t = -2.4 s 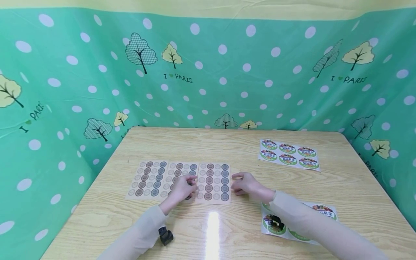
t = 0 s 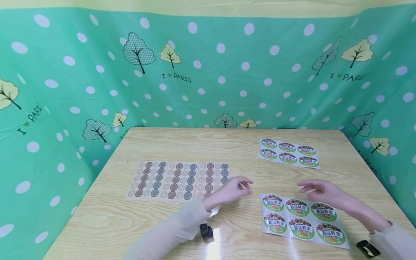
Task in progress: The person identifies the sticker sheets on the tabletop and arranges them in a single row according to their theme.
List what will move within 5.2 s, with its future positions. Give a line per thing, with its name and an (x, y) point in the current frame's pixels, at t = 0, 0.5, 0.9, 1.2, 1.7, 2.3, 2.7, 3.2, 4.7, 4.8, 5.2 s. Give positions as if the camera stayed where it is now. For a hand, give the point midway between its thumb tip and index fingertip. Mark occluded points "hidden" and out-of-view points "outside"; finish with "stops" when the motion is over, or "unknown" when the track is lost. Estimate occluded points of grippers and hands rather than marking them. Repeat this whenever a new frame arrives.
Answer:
white sheet of oval fruit stickers: (299, 219) (299, 219) (299, 219) (299, 219) (299, 219) (299, 219) (300, 219) (300, 220) (295, 215) (295, 214) (289, 208)
left hand: (251, 189) (259, 195) (264, 199) (266, 200) (267, 199) (268, 202) (268, 202) (268, 202) (265, 196) (264, 195) (259, 190)
right hand: (301, 192) (315, 197) (324, 202) (325, 206) (327, 212) (327, 217) (327, 217) (326, 217) (324, 201) (323, 200) (316, 194)

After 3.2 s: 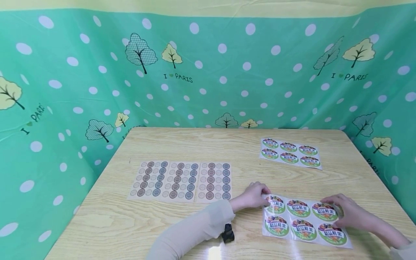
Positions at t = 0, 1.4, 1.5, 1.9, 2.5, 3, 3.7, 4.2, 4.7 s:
white sheet of oval fruit stickers: (302, 220) (297, 215) (296, 214) (290, 208) (282, 201) (275, 196) (269, 189) (267, 188) (266, 188)
left hand: (269, 202) (266, 196) (266, 195) (260, 190) (252, 184) (246, 179) (241, 174) stops
right hand: (327, 217) (325, 201) (324, 200) (317, 194) (306, 186) (298, 181) (291, 176) (289, 175) (288, 175)

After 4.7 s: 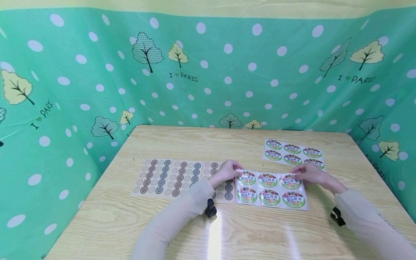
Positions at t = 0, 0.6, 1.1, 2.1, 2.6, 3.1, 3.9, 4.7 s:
left hand: (241, 174) (241, 174) (240, 171) (253, 161) (262, 158) (265, 153) stops
right hand: (291, 177) (291, 177) (293, 176) (313, 162) (316, 155) (316, 152) (316, 151) (314, 154)

